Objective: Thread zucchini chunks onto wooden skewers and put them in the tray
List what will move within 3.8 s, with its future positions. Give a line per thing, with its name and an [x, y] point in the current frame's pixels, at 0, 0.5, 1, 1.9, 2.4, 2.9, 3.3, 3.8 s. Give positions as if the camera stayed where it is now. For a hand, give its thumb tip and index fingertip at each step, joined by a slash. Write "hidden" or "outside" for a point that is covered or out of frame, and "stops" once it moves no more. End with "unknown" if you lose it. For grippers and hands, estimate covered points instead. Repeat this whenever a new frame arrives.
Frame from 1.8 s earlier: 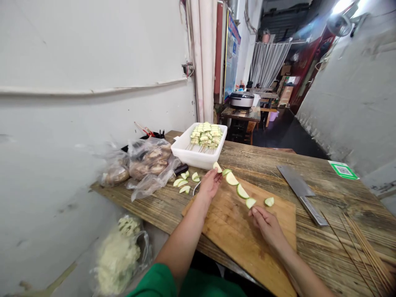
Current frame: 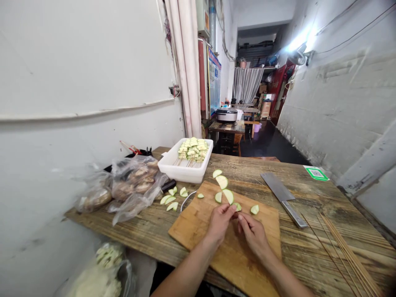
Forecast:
wooden skewer loaded with zucchini: [226, 191] [232, 191] [233, 190] [189, 141] stops
left hand: [237, 205]/[238, 209] [236, 204]/[240, 209] [212, 221]/[215, 208] unknown
right hand: [239, 216]/[234, 224] [233, 219]/[235, 228] [233, 220]/[232, 229] [187, 148]/[189, 150] [194, 152]/[198, 158] [255, 198]/[257, 197] [273, 202]/[274, 200] [298, 208]/[299, 206]

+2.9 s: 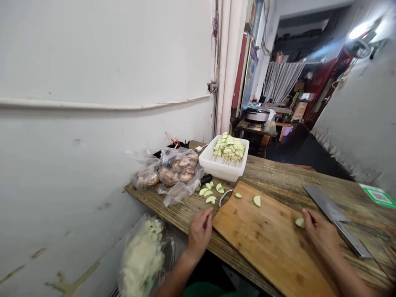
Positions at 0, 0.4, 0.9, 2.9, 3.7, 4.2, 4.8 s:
large half-moon zucchini chunk: [219, 187] [219, 187] hidden [244, 193] [257, 197] [258, 198] [260, 200]
thin wooden skewer: hidden hidden hidden outside [294, 258] stops
left hand: [209, 216]/[213, 210] [217, 193]/[223, 186] [219, 194]/[222, 186] [243, 188]/[246, 186] [256, 192]/[260, 191] [258, 193]/[261, 193] [260, 194]/[264, 194]
right hand: [303, 212]/[302, 210] [326, 221]/[326, 219] [362, 236]/[360, 233] [351, 232]/[352, 230] [278, 228]/[266, 222] [277, 229]/[265, 223] [279, 229]/[266, 226]

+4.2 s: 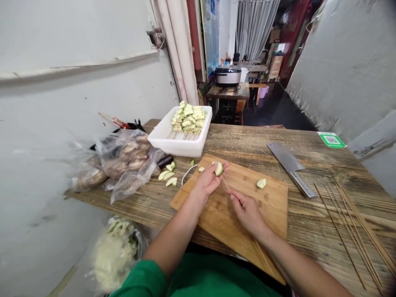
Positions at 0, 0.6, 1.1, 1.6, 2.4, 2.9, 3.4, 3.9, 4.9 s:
large half-moon zucchini chunk: [218, 168] [219, 169] [222, 171] [222, 172] [223, 174] [228, 178] [226, 175] [228, 176] [224, 175]
thin wooden skewer: [246, 219] [246, 220] [245, 222] [242, 221] [241, 222] [240, 221] [238, 217] [238, 218] [236, 213]
left hand: [217, 163]/[219, 162] [218, 164]/[221, 163] [220, 165]/[223, 165] [222, 166]/[223, 166] [223, 168]/[225, 168] [228, 171]/[229, 172] [223, 167]/[228, 168] [226, 170]/[229, 170] [221, 167]/[225, 167]
right hand: [232, 196]/[224, 192] [232, 196]/[224, 194] [233, 196]/[224, 195] [232, 196]/[224, 196] [232, 196]/[224, 195] [232, 194]/[225, 194] [231, 193]/[225, 197] stops

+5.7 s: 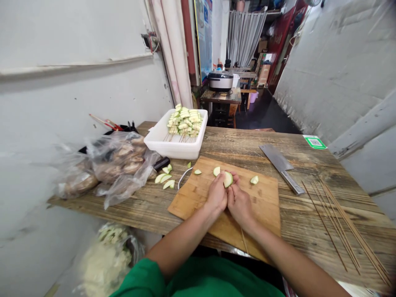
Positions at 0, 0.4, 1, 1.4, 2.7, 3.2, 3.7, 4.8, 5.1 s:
zucchini wedge: [217, 171] [217, 171] [217, 171] [217, 171] [217, 171] [220, 171] [222, 163] [201, 160] [201, 160]
large half-moon zucchini chunk: [227, 179] [219, 172] [232, 180] [230, 176] [233, 175] [249, 170] [238, 176] [222, 192] [222, 192]
thin wooden skewer: [237, 214] [235, 207] [238, 198] [238, 196] [237, 188] [249, 180] [241, 190] [227, 200] [226, 199]
left hand: [225, 172]/[228, 173] [215, 165]/[218, 165] [227, 171]/[230, 172] [223, 164]/[228, 164] [232, 166]/[236, 169] [222, 168]/[219, 166] [224, 164]/[224, 163] [199, 157]/[201, 155] [199, 157]/[201, 155]
right hand: [231, 188]/[227, 194] [228, 194]/[226, 201] [235, 189]/[232, 194] [234, 186]/[230, 191] [237, 190]/[233, 194] [249, 180]/[244, 184] [241, 187]/[236, 192] [229, 202]/[224, 207] [230, 202]/[225, 207]

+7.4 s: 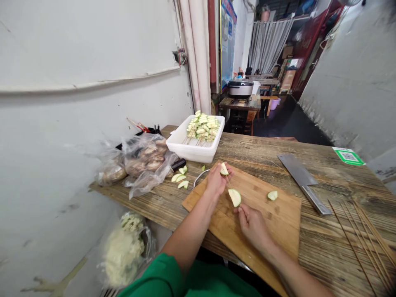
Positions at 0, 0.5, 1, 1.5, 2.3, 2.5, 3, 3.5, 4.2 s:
zucchini wedge: [224, 169] [225, 170] [227, 170] [232, 174] [237, 171] [239, 172] [246, 168] [242, 169] [229, 174]
large half-moon zucchini chunk: [235, 197] [235, 198] [236, 197] [237, 194] [241, 186] [242, 187] [251, 183] [247, 185] [236, 189]
thin wooden skewer: [238, 207] [239, 208] [239, 207] [240, 204] [244, 196] [245, 197] [254, 193] [251, 195] [242, 198]
slim zucchini slice: [181, 178] [181, 178] [181, 178] [181, 178] [181, 178] [181, 178] [180, 178] [179, 178] [203, 168]
left hand: [220, 164]/[226, 163] [222, 164]/[228, 164] [223, 166]/[229, 166] [228, 168]/[233, 169] [233, 168]/[241, 174] [236, 168]/[240, 175] [188, 169]/[190, 166] [179, 184]/[183, 177] [204, 173]/[204, 171]
right hand: [240, 208]/[234, 214] [240, 208]/[235, 214] [241, 207]/[235, 213] [242, 205]/[236, 210] [246, 198]/[242, 199] [245, 199]/[242, 200] [253, 197]/[248, 198] [250, 198]/[247, 200] [245, 202]/[240, 202]

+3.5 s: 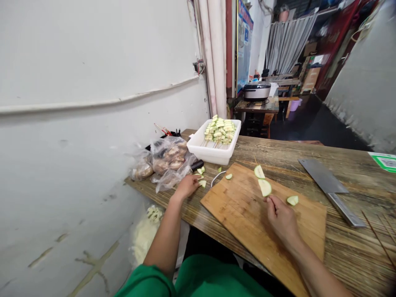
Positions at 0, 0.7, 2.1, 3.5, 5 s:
zucchini wedge: [259, 172] [246, 175] [257, 173] [246, 182] [245, 179]
large half-moon zucchini chunk: [265, 187] [253, 191] [263, 188] [253, 196] [251, 194]
thin wooden skewer: [269, 197] [259, 200] [267, 198] [258, 205] [255, 204]
slim zucchini slice: [198, 177] [222, 169] [250, 194] [250, 194] hidden
small zucchini chunk: [200, 171] [200, 171] [208, 166] [237, 164] hidden
left hand: [198, 183]/[201, 177] [221, 173]/[222, 172] [209, 169]/[210, 172] [235, 160]/[236, 160] unknown
right hand: [268, 200]/[264, 202] [262, 203]/[257, 204] [267, 200]/[261, 202] [260, 207]/[254, 211] [256, 205]/[252, 209]

